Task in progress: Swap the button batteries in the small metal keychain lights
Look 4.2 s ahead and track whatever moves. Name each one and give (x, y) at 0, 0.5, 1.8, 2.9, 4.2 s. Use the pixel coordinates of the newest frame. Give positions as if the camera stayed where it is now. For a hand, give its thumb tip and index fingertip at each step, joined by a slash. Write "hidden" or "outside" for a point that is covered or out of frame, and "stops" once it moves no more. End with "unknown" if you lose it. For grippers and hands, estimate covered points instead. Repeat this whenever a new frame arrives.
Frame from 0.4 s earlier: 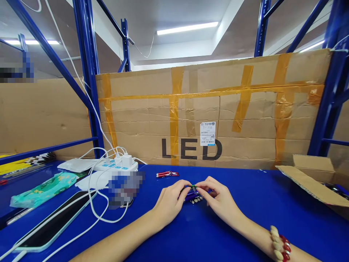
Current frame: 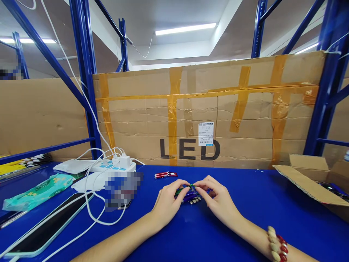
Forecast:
green metal keychain light: (181, 191) (179, 198) (179, 194) (178, 193) (180, 196)
green carabiner clip: (192, 186) (191, 187) (192, 194) (189, 184) hidden
left hand: (188, 187)/(191, 187) (189, 191)/(187, 196) (188, 189)/(186, 191) (188, 188)/(187, 187) (189, 192)/(188, 199)
right hand: (196, 186)/(192, 187) (194, 190)/(192, 191) (191, 200)/(185, 188) (192, 191)/(190, 184) (192, 198)/(188, 202)

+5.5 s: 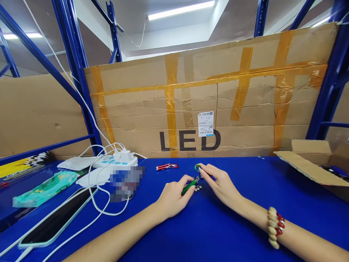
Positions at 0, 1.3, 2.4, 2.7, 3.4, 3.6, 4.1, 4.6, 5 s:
green metal keychain light: (188, 187) (186, 183) (188, 187) (183, 177) (183, 183) stops
red metal keychain light: (164, 166) (164, 166) (164, 166) (164, 166) (164, 166) (164, 166) (164, 168) (164, 175) (181, 170)
green carabiner clip: (198, 167) hidden (208, 177) stops
red carabiner clip: (174, 166) (174, 166) (174, 166) (174, 166) (174, 166) (174, 166) (173, 167) (174, 173) (194, 173)
left hand: (193, 186)/(195, 183) (190, 184)/(193, 185) (190, 187)/(192, 186) (181, 179)/(187, 175) (179, 178)/(184, 175) (168, 173)/(172, 167) (164, 174)/(166, 169) (165, 174)/(168, 174) (177, 167)/(181, 167)
right hand: (201, 170)/(194, 171) (193, 177)/(192, 182) (198, 175)/(196, 177) (198, 175)/(196, 179) (199, 176)/(200, 178) (195, 193)/(212, 204) (195, 191)/(199, 202) (196, 185)/(198, 194) (196, 181)/(193, 166)

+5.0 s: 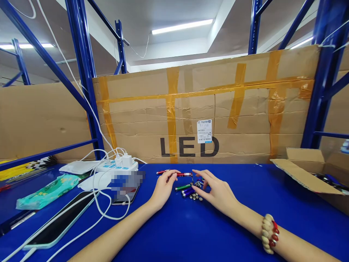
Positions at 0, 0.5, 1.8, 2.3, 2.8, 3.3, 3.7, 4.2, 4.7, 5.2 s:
red metal keychain light: (181, 175) (184, 177) (178, 187) (180, 191) (180, 190) (183, 190) (181, 188) (180, 188) (186, 191) (182, 185)
red carabiner clip: (193, 178) (196, 181) (195, 186) (198, 195) (192, 181) (193, 177) (198, 176) (205, 179) hidden hidden
left hand: (176, 173)/(181, 172) (181, 174)/(185, 176) (187, 182)/(185, 188) (189, 187)/(189, 193) (190, 186)/(192, 187) (191, 190)/(195, 188) (187, 186)/(189, 185) (186, 185)/(186, 189) (190, 191)/(191, 190) (187, 185)/(188, 184)
right hand: (195, 186)/(192, 172) (196, 185)/(195, 184) (194, 189)/(187, 179) (192, 194)/(190, 198) (196, 183)/(192, 187) (196, 181)/(190, 179) (201, 176)/(196, 175) (208, 176)/(203, 178) (191, 181)/(192, 188) (198, 180)/(195, 182)

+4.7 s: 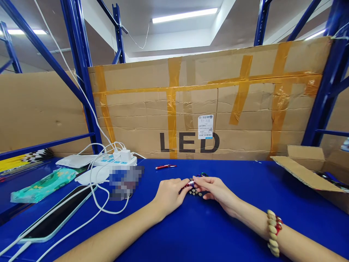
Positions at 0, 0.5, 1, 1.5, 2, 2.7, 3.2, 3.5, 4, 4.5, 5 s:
red metal keychain light: (162, 167) (162, 167) (162, 167) (162, 167) (162, 167) (165, 168) (173, 170) (186, 175) (184, 176) (181, 184) (181, 183)
red carabiner clip: (173, 166) (173, 166) (173, 166) (173, 166) (173, 166) (172, 168) (182, 173) (201, 178) hidden hidden hidden
left hand: (189, 186)/(191, 186) (186, 180)/(188, 179) (188, 187)/(192, 186) (192, 191)/(195, 191) (173, 174)/(175, 169) (167, 175)/(166, 170) (171, 172)/(177, 169) (183, 176)/(190, 173) (179, 171)/(186, 170) (191, 181)/(189, 190) (188, 180)/(191, 186)
right hand: (191, 176)/(191, 184) (198, 175)/(195, 177) (202, 179)/(198, 178) (198, 179)/(198, 185) (193, 200)/(195, 200) (192, 189)/(194, 198) (195, 183)/(192, 180) (197, 178)/(194, 166) (200, 180)/(190, 169) (198, 182)/(188, 167) (194, 189)/(184, 177)

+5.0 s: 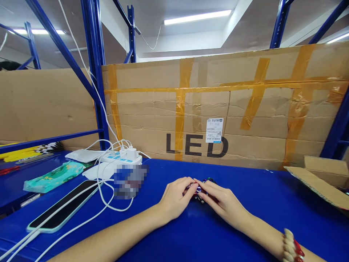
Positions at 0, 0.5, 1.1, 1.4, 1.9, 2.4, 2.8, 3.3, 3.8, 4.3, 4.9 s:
red metal keychain light: (189, 187) (189, 190) (188, 191) (189, 191) (192, 191) (194, 194) (188, 185) (185, 181) (186, 182) (190, 187) (194, 189)
red carabiner clip: hidden hidden (203, 179) (203, 178) (202, 177) (201, 177) (204, 174) (209, 174) (211, 180) hidden hidden
left hand: (196, 184)/(198, 191) (195, 186)/(192, 198) (196, 184)/(198, 187) (198, 186)/(198, 187) (198, 189)/(196, 189) (199, 193)/(198, 194) (193, 181)/(194, 180) (189, 176)/(189, 177) (190, 178)/(190, 181) (196, 185)/(193, 186) (198, 190)/(197, 188)
right hand: (202, 195)/(191, 180) (201, 197)/(192, 194) (207, 181)/(200, 182) (207, 180)/(199, 179) (206, 180)/(197, 180) (206, 178)/(196, 179) (209, 176)/(199, 174) (216, 171)/(207, 168) (217, 181)/(211, 177) (209, 174)/(206, 182) (201, 179)/(197, 186)

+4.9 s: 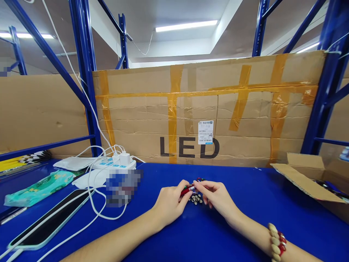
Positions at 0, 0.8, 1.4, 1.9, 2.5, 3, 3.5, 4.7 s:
red metal keychain light: (185, 197) (185, 197) (185, 197) (185, 197) (185, 197) (180, 197) hidden (169, 192)
red metal keychain light: (186, 191) (186, 192) (189, 192) (187, 188) (175, 184) hidden hidden (163, 180)
blue metal keychain light: (189, 191) (189, 191) (189, 191) (189, 191) (189, 191) (187, 190) hidden (173, 182)
left hand: (190, 192)/(190, 190) (190, 192)/(193, 197) (190, 194)/(192, 192) (187, 190)/(191, 187) (173, 186)/(178, 179) (190, 194)/(191, 178) (184, 194)/(191, 189) (206, 235)/(218, 218)
right hand: (193, 181)/(190, 188) (193, 186)/(189, 191) (199, 178)/(197, 180) (196, 186)/(193, 191) (202, 187)/(196, 189) (203, 180)/(199, 176) (197, 191)/(191, 185) (201, 180)/(196, 183)

